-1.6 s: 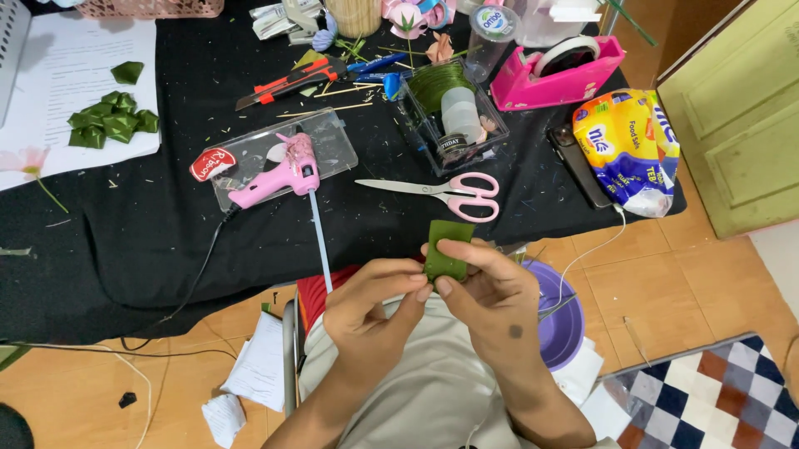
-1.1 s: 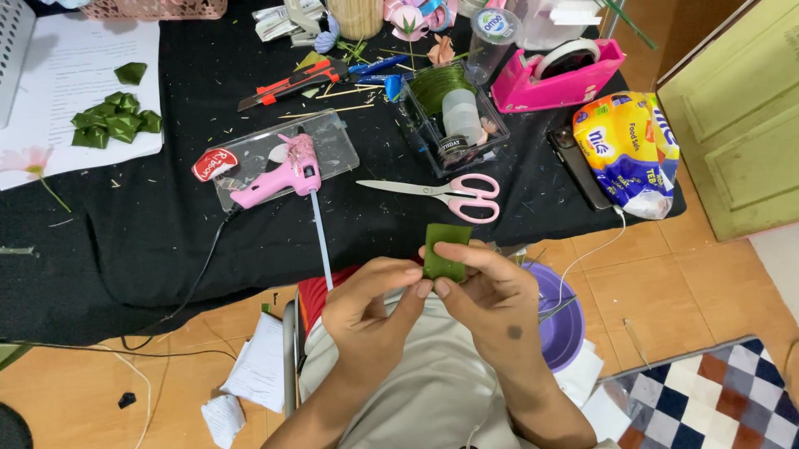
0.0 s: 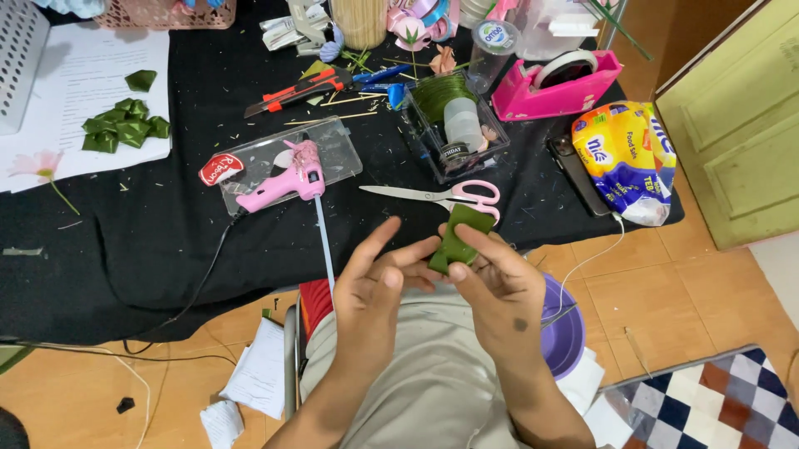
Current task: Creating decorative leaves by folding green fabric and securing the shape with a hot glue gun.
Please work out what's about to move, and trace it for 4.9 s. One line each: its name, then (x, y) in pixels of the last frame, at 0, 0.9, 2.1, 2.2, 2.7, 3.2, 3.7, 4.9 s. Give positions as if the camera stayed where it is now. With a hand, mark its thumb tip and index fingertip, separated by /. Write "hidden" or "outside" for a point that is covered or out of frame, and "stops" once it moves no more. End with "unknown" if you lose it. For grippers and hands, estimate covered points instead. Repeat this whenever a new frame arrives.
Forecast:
green ribbon leaf piece: (459, 239) (424, 285) (430, 268) (425, 270) (425, 271) (426, 276) (430, 280) (428, 272)
left hand: (394, 274)/(395, 219) (403, 274)/(408, 249) (432, 279)/(420, 226) (430, 278)/(417, 225) (429, 281)/(420, 238) (431, 289)/(423, 238) (431, 293)/(433, 228) (430, 281)/(426, 222)
right hand: (452, 270)/(460, 231) (441, 296)/(438, 290) (454, 291)/(477, 282) (470, 283)/(467, 280) (448, 293)/(442, 295) (439, 301)/(448, 296) (438, 298)/(454, 296) (435, 305)/(448, 288)

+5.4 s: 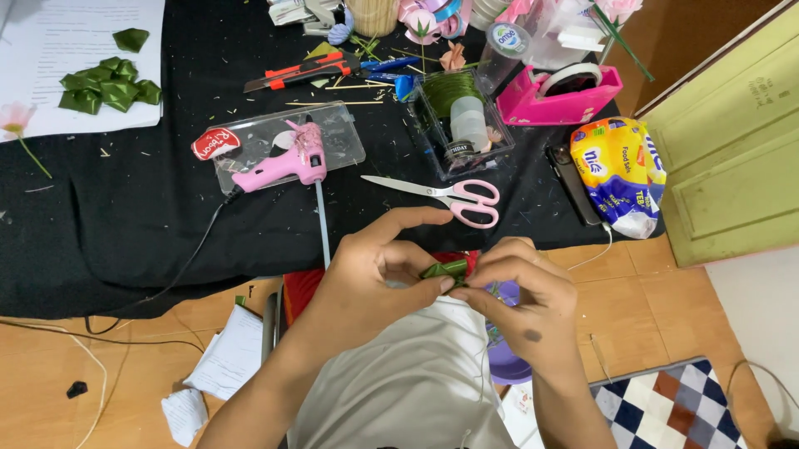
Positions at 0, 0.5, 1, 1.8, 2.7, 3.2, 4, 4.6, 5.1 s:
green ribbon leaf piece: (447, 271) (447, 266) (450, 267) (452, 277) (463, 267) (455, 271) (446, 266) (460, 256) (435, 282)
left hand: (449, 282)/(452, 220) (450, 273)/(454, 247) (453, 280)/(455, 218) (452, 289)/(472, 217) (446, 277)/(449, 271) (442, 289)/(450, 286) (442, 280)/(448, 282) (374, 237)/(392, 253) (435, 297)/(445, 270)
right hand: (451, 293)/(468, 284) (450, 317)/(475, 286) (453, 290)/(468, 289) (458, 288)/(473, 285) (463, 290)/(461, 280) (455, 294)/(456, 291) (446, 284)/(446, 280) (463, 272)/(458, 275) (444, 302)/(443, 290)

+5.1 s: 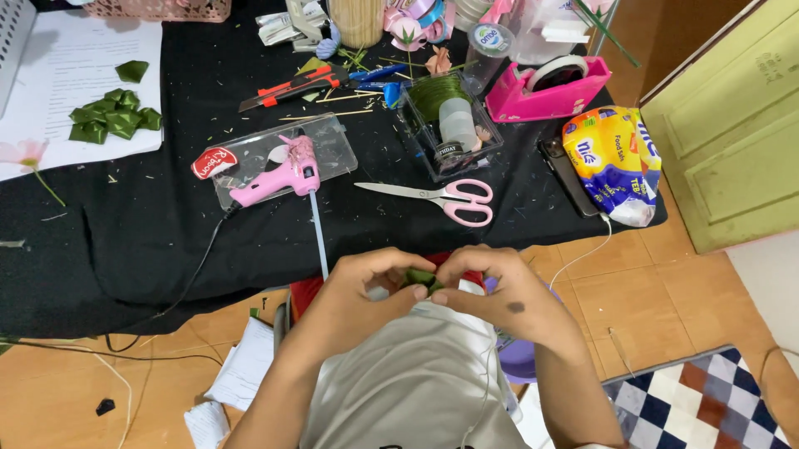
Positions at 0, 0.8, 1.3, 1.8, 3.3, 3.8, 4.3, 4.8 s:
green ribbon leaf piece: (423, 279) (413, 263) (414, 267) (389, 264) (383, 272) (376, 271) (388, 287) (413, 284)
left hand: (424, 294)/(433, 268) (424, 272)/(421, 281) (425, 277)/(421, 297) (389, 273)/(404, 295) (386, 270)/(401, 293) (374, 272)/(407, 278) (389, 291)/(409, 294) (419, 287)/(414, 303)
right hand: (433, 299)/(431, 287) (427, 285)/(432, 274) (441, 280)/(448, 288) (465, 269)/(482, 291) (430, 281)/(438, 289) (460, 276)/(448, 298) (445, 296)/(449, 294) (429, 286)/(433, 297)

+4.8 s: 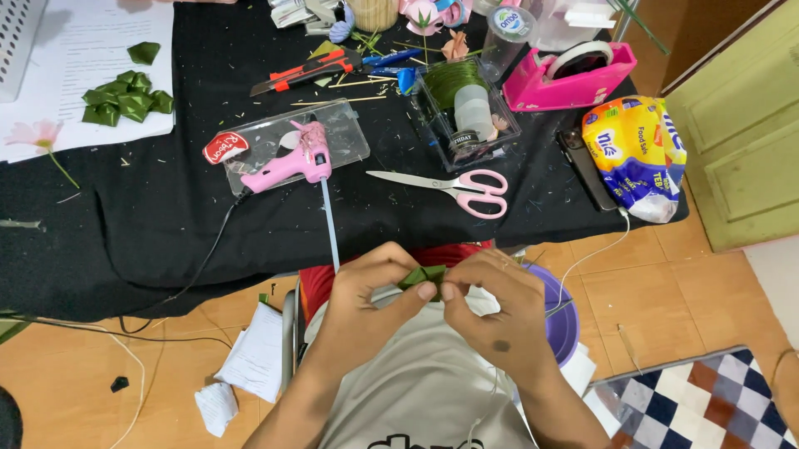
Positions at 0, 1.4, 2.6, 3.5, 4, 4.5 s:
green ribbon leaf piece: (423, 277) (470, 268) (464, 263) (145, 81) stops
left hand: (433, 282)/(427, 298) (407, 278)/(412, 297) (372, 267)/(370, 300) (65, 106)/(71, 86) (271, 171)/(263, 132) (432, 252)/(438, 231)
right hand: (443, 281)/(447, 292) (476, 272)/(487, 267) (474, 252)/(490, 251) (426, 288)/(421, 283) (427, 269)/(429, 263) (457, 240)/(465, 246)

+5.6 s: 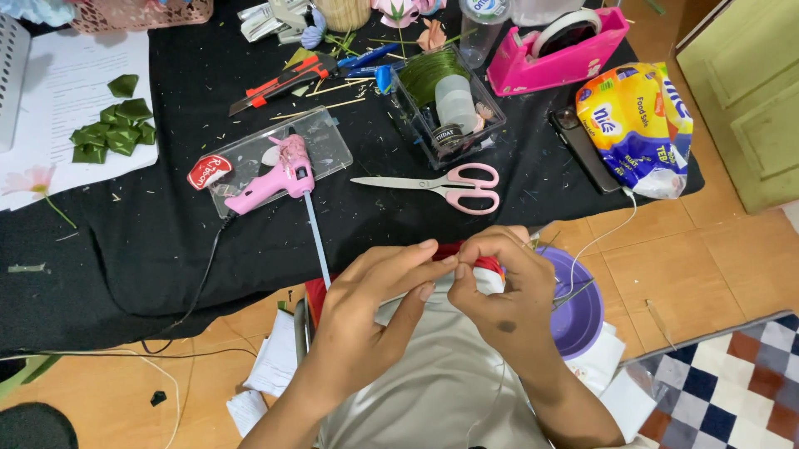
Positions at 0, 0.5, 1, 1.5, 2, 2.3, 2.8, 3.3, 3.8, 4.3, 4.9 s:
green ribbon leaf piece: hidden hidden hidden hidden hidden (415, 90) (448, 93) (494, 241) (485, 248) (488, 245) (487, 241)
pink hot glue gun: (282, 176) (282, 176) (282, 176) (282, 176) (282, 176) (283, 175) (227, 170) (396, 280) (397, 276) (395, 273) (401, 281)
left hand: (426, 285)/(431, 244) (410, 287)/(413, 259) (377, 283)/(390, 321) (434, 362)/(486, 288) (257, 207)/(256, 169) (271, 201)/(272, 167) (245, 193)/(250, 191) (395, 300)/(390, 258) (393, 293)/(389, 255) (392, 291)/(381, 253) (399, 299)/(391, 262)
right hand: (461, 267)/(463, 267) (443, 282)/(457, 274) (436, 299)/(451, 293) (481, 340)/(414, 357) (439, 102)/(440, 88) (432, 80)/(424, 84) (456, 102)/(446, 89) (472, 263)/(484, 219) (461, 269)/(474, 220) (466, 266)/(479, 216) (463, 268)/(482, 213)

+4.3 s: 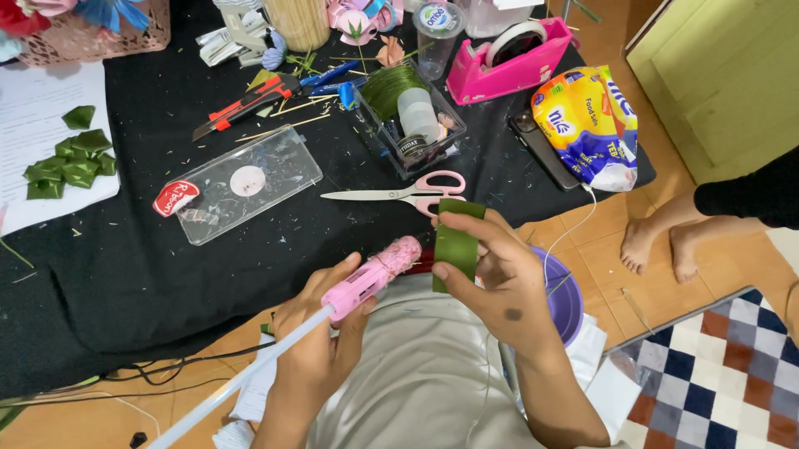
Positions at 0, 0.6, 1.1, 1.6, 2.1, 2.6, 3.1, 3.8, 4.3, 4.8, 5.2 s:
green ribbon leaf piece: (456, 246) (454, 243) (458, 245) (452, 248) (456, 248) (454, 249) (452, 251) (447, 256) (447, 257) (446, 262) (444, 263)
pink hot glue gun: (367, 282) (373, 289) (348, 262) (277, 193) stops
left hand: (366, 300)/(352, 263) (374, 307)/(363, 271) (340, 276)/(337, 243) (272, 227)/(266, 183) (430, 282)/(426, 275) (430, 282)/(427, 271) (430, 282)/(426, 277) (429, 293)/(429, 285) (426, 289)/(417, 283) (425, 290)/(386, 263) (423, 288)/(384, 266)
right hand: (436, 268)/(445, 219) (434, 271)/(447, 215) (440, 275)/(451, 216) (451, 257)/(458, 217) (454, 282)/(467, 227) (442, 281)/(455, 237) (438, 281)/(450, 239) (436, 289)/(439, 245) (436, 289)/(436, 249) (435, 291)/(435, 256) (427, 296)/(432, 253)

